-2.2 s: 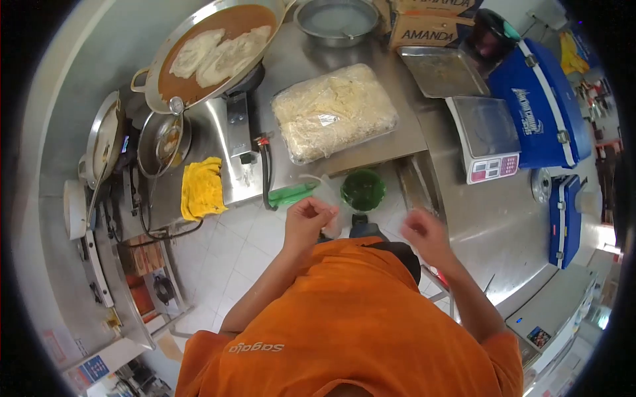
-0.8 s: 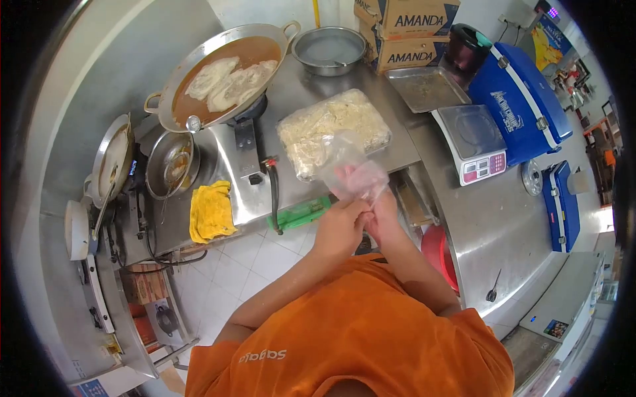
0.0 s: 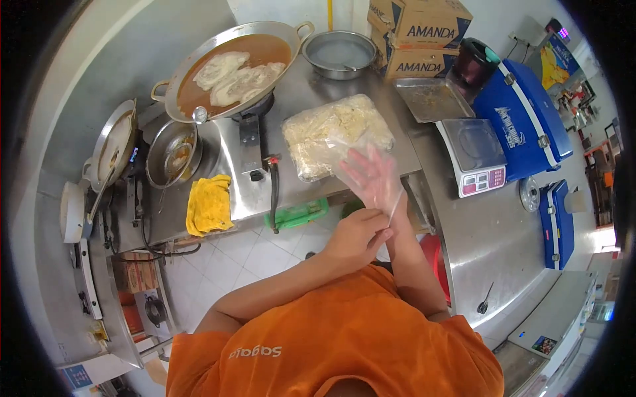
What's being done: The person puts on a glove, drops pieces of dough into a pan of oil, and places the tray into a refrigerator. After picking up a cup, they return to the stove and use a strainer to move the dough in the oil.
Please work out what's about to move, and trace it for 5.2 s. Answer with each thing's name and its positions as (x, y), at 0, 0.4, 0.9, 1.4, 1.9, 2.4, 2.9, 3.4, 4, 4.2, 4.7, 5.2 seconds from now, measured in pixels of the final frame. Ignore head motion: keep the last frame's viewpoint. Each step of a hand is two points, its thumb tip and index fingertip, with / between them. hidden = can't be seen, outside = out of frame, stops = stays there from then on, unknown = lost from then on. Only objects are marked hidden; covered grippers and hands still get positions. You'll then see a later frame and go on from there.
left hand: (391, 229)/(385, 227) (371, 254)/(365, 251) (336, 244)/(345, 250) (323, 216)/(330, 217) (323, 169)/(328, 173) (303, 153)/(303, 154) (303, 150)/(304, 151) (328, 152)/(325, 150) (340, 152)/(335, 150) (345, 150)/(338, 149) (347, 155)/(341, 151) (296, 193)/(293, 186)
right hand: (394, 154)/(362, 142) (373, 160)/(354, 131) (396, 203)/(339, 177) (290, 201)/(249, 204) (338, 117)/(336, 108) (335, 105)/(342, 100) (334, 108)/(346, 102) (333, 114)/(344, 112) (361, 119)/(352, 114) (359, 117)/(356, 108) (354, 115)/(354, 108) (354, 108)/(347, 98)

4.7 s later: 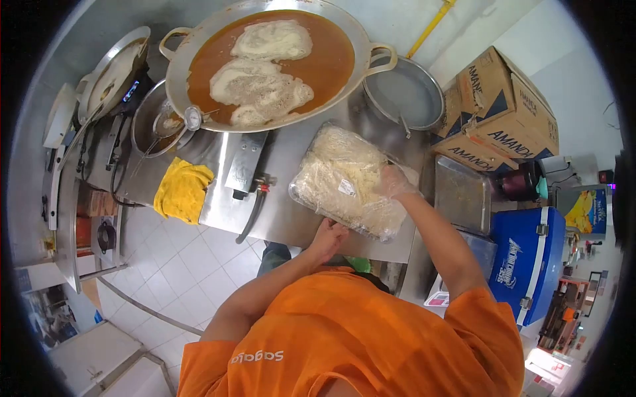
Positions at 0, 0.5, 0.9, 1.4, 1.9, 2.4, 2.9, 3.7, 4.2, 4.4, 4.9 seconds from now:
handful of pale dough pieces: hidden (382, 185) (383, 143) (250, 98) (252, 104) (253, 104) (283, 93) hidden hidden hidden hidden
left hand: (344, 226)/(340, 213) (270, 247)/(272, 235) (214, 282)/(213, 275) (207, 282)/(208, 275) (204, 285)/(205, 280) (209, 283)/(211, 279) (212, 286)/(213, 281) (227, 244)/(228, 241) (269, 246)/(271, 236) (265, 254)/(265, 243) (265, 257)/(264, 243)
right hand: (375, 185)/(381, 173) (381, 185)/(380, 164) (396, 125)/(390, 109) (248, 97)/(243, 80) (242, 108)/(250, 87) (266, 102)/(256, 74) (282, 89)/(277, 67) (393, 136)/(395, 140) (383, 153)/(375, 159) (382, 154)/(372, 156) (357, 163)/(368, 155)

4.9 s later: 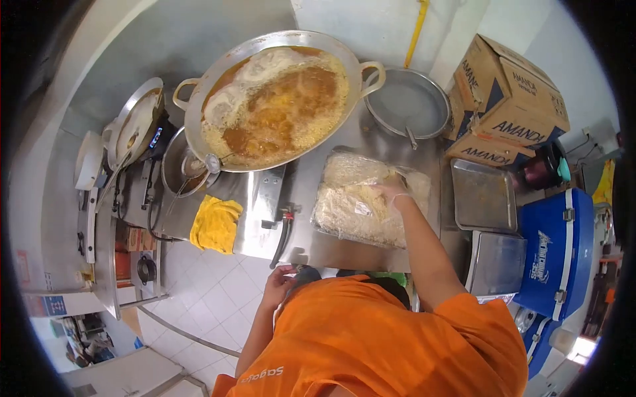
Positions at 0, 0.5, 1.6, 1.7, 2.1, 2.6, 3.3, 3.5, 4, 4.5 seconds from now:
handful of pale dough pieces: hidden (371, 184) (298, 119) (275, 125) (276, 138) (293, 126) hidden hidden hidden hidden
left hand: (294, 279)/(292, 266) (281, 281)/(278, 269) (251, 291)/(250, 278) (248, 291)/(246, 279) (248, 303)/(245, 292) (249, 309)/(250, 298) (251, 311)/(251, 303) (256, 307)/(255, 298) (317, 272)/(322, 262) (355, 250)/(360, 242)
right hand: (372, 181)/(382, 172) (360, 188)/(392, 168) (298, 120)/(310, 91) (276, 124)/(284, 91) (276, 144)/(281, 120) (297, 132)/(299, 108) (343, 88)/(346, 90) (384, 180)/(385, 178) (365, 204)/(372, 196) (369, 219)/(366, 206)

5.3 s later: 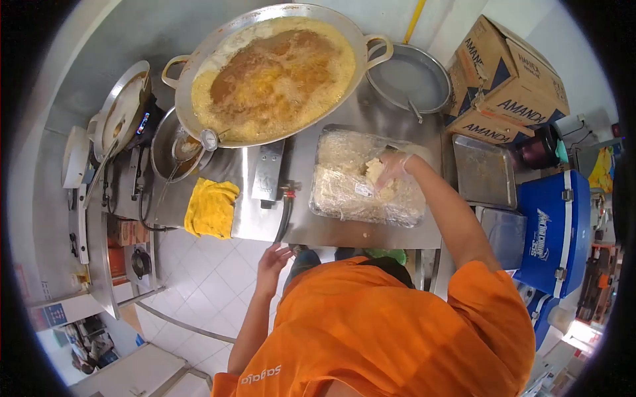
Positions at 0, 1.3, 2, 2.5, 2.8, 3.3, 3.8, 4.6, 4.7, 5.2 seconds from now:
handful of pale dough pieces: (378, 174) (342, 71) (279, 94) (308, 70) (299, 42) hidden hidden hidden hidden hidden
left hand: (287, 257)/(284, 242) (252, 291)/(251, 282) (250, 306)/(249, 300) (249, 300)/(251, 294) (253, 305)/(254, 299) (255, 301)/(255, 296) (269, 280)/(267, 270) (279, 307)/(274, 299) (277, 303)/(272, 294) (271, 299)/(267, 289)
right hand: (382, 187)/(380, 167) (349, 42)/(348, 42) (278, 93)/(292, 71) (300, 70)/(316, 52) (294, 38)/(317, 29) (376, 52)/(382, 55) (391, 190)/(382, 176) (384, 197)/(371, 180) (381, 190)/(368, 169) (384, 192)/(373, 170)

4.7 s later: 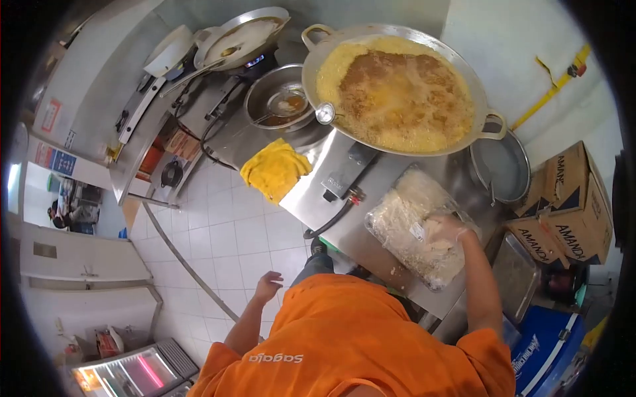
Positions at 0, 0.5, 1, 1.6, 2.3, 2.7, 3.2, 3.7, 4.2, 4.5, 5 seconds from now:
handful of pale dough pieces: (436, 233) (435, 241) (451, 240) (402, 91) (354, 84) (359, 69) hidden hidden hidden hidden hidden
left hand: (280, 283)/(280, 273) (277, 277)/(280, 267) (268, 270)/(272, 260) (259, 265)/(262, 256) (251, 281)/(253, 275) (250, 285)/(250, 277) (246, 282)/(247, 276) (316, 240)/(321, 236) (369, 215)/(369, 202) (370, 216)/(368, 201) (342, 225)/(347, 211)
right hand: (430, 242)/(429, 219) (432, 245)/(432, 222) (460, 236)/(463, 225) (395, 77)/(410, 71) (338, 63)/(370, 71) (344, 61)/(367, 59) (382, 32)/(395, 33) (442, 230)/(444, 230) (412, 230)/(413, 229) (406, 217)/(406, 219) (427, 236)/(446, 235)

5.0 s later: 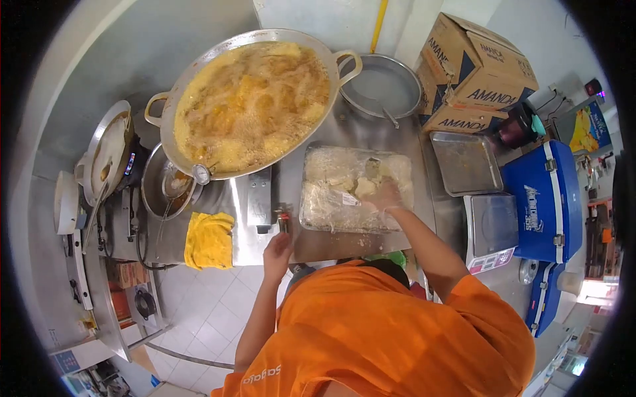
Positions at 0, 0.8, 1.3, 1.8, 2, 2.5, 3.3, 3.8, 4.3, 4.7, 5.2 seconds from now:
handful of pale dough pieces: (368, 190) (273, 105) (285, 112) (301, 91) (295, 89) hidden hidden hidden hidden hidden hidden
left hand: (289, 244)/(284, 230) (250, 284)/(245, 271) (248, 313)/(241, 301) (250, 316)/(247, 306) (253, 318)/(250, 308) (271, 288)/(268, 277) (312, 245)/(298, 226) (307, 250)/(296, 228) (282, 270)/(279, 254) (277, 274)/(276, 258) (273, 274)/(271, 258)
right hand: (363, 195)/(379, 181) (259, 106)/(265, 80) (280, 118)/(268, 102) (293, 62)/(290, 60) (298, 48)/(300, 47) (371, 171)/(373, 168) (320, 182)/(330, 178) (340, 181)/(347, 167) (355, 191)/(348, 178) stops

